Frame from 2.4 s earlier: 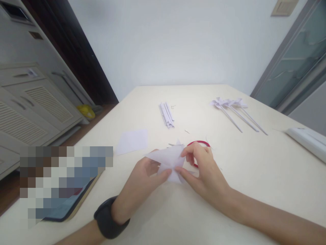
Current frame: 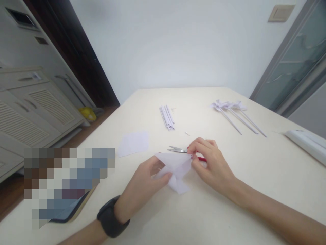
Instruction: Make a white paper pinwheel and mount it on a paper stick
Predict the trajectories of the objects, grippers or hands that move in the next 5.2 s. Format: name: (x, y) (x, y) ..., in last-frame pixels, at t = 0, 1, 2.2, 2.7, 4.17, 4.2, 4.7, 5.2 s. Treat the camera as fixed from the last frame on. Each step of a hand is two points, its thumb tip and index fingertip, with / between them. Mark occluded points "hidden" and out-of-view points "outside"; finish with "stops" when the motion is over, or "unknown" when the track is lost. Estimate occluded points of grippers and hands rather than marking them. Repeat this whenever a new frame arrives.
white paper pinwheel head: (175, 169) (174, 171) (172, 172) (174, 175) (174, 176) (174, 176) (173, 175) (174, 170)
left hand: (170, 173)/(174, 158) (171, 171)/(175, 160) (172, 174)/(177, 158) (172, 175)/(174, 169) (172, 174)/(170, 170) (173, 175)/(170, 171) (172, 176)/(176, 164) (171, 175)/(176, 155)
right hand: (197, 158)/(191, 159) (187, 166)/(185, 168) (183, 172)/(180, 171) (186, 163)/(183, 163) (189, 178)/(178, 181) (189, 180)/(179, 182) (184, 172)/(176, 176) (194, 147)/(191, 149)

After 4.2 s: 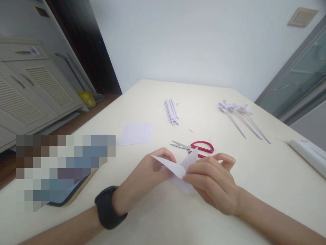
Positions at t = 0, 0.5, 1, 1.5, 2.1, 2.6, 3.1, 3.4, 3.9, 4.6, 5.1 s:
white paper pinwheel head: (180, 171) (178, 170) (179, 165) (183, 175) (184, 184) (183, 189) (183, 188) (181, 187) stops
left hand: (178, 170)/(176, 165) (177, 171)/(182, 159) (176, 170)/(182, 150) (177, 178)/(188, 161) (176, 185)/(192, 173) (180, 187)/(197, 171) (185, 186)/(194, 174) (186, 185)/(189, 173) (186, 186)/(193, 170) (185, 183)/(188, 170) (184, 185)/(188, 170)
right hand: (196, 177)/(186, 178) (190, 169)/(182, 172) (203, 144)/(199, 146) (194, 162)/(189, 159) (188, 179)/(181, 163) (183, 186)/(180, 162) (180, 184)/(179, 164) (180, 184)/(181, 165) (180, 184)/(183, 169) (181, 180)/(183, 168) (181, 180)/(183, 168)

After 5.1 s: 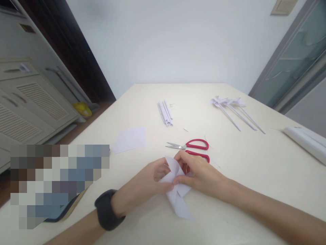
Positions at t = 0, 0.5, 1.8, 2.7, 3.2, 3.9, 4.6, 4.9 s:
white paper pinwheel head: (176, 186) (175, 186) (173, 178) (161, 160) (167, 171) (173, 179) (172, 183) (171, 182)
left hand: (178, 186)/(181, 170) (178, 186)/(181, 169) (172, 176)/(174, 165) (160, 158)/(161, 152) (162, 174)/(169, 160) (171, 180)/(177, 171) (174, 181)/(181, 174) (178, 179)/(181, 170)
right hand: (175, 181)/(177, 169) (176, 181)/(177, 169) (180, 166)/(179, 159) (172, 109)/(172, 106) (183, 124)/(182, 120) (178, 170)/(176, 173) (180, 175)/(176, 178) (179, 177)/(181, 187)

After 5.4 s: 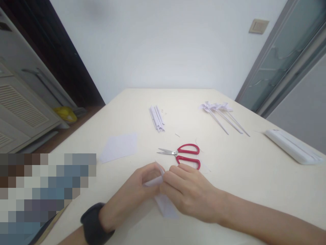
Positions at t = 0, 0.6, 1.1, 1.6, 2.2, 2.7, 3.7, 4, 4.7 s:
white paper pinwheel head: (162, 189) (162, 186) (164, 180) (162, 184) (164, 178) (163, 178) (160, 179) (161, 188) (161, 191)
small white-headed pin: hidden hidden hidden hidden hidden hidden (161, 178) (162, 188) (161, 192)
left hand: (167, 186)/(167, 182) (169, 183)/(171, 174) (158, 164)/(164, 165) (166, 173)/(168, 175) (169, 177)/(169, 168) (166, 175)/(165, 164) (163, 173)/(157, 171) (165, 177)/(161, 174) (161, 176)/(159, 176)
right hand: (169, 185)/(171, 195) (171, 179)/(170, 185) (175, 172)/(173, 178) (173, 176)/(170, 179) (174, 174)/(171, 174) (174, 176)/(170, 176) (188, 144)/(184, 152) (184, 150)/(181, 156) (176, 183)/(166, 155)

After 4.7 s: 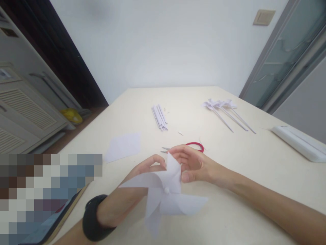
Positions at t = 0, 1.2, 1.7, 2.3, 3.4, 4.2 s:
white paper pinwheel head: (166, 191) (167, 172) (166, 172) (200, 125) (203, 124) (208, 122)
rolled white paper stick: hidden hidden hidden hidden (177, 154) (185, 160)
small white-headed pin: (167, 191) (174, 170) hidden hidden hidden hidden
left hand: (166, 175)/(164, 174) (165, 167)/(164, 163) (168, 169)/(165, 167) (151, 129)/(154, 128) (183, 170)/(181, 175) (184, 191)/(177, 197)
right hand: (181, 182)/(171, 154) (183, 171)/(180, 170) (178, 173)/(177, 173) (207, 126)/(205, 128) (208, 126)/(203, 130) (213, 119)/(213, 124)

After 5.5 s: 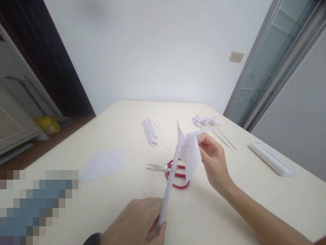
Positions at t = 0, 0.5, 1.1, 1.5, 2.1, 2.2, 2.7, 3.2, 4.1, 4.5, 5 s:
white paper pinwheel head: (190, 146) (181, 153) (172, 162) (172, 162) (172, 164) (170, 165) (168, 166) (175, 162) (140, 142) (131, 143) (156, 130)
rolled white paper stick: (170, 184) (159, 183) (154, 189) (154, 189) (154, 191) (153, 192) (156, 198) (157, 191) (140, 202) (147, 195) (155, 175)
left hand: (158, 222)/(158, 228) (160, 201)/(161, 178) (157, 203)/(156, 170) (155, 202)/(158, 170) (153, 203)/(158, 171) (153, 204)/(158, 172) (156, 211)/(166, 183) (163, 203)/(172, 203) (148, 182)/(158, 199) (152, 180)/(157, 184) (162, 191)/(165, 181)
right hand: (193, 145)/(196, 150) (185, 153)/(188, 157) (176, 162)/(177, 165) (176, 161)/(179, 165) (175, 164)/(179, 167) (175, 165)/(177, 167) (171, 170)/(176, 163) (174, 167)/(168, 155) (165, 188)/(157, 179) (155, 225)/(145, 230) (153, 203)/(150, 203)

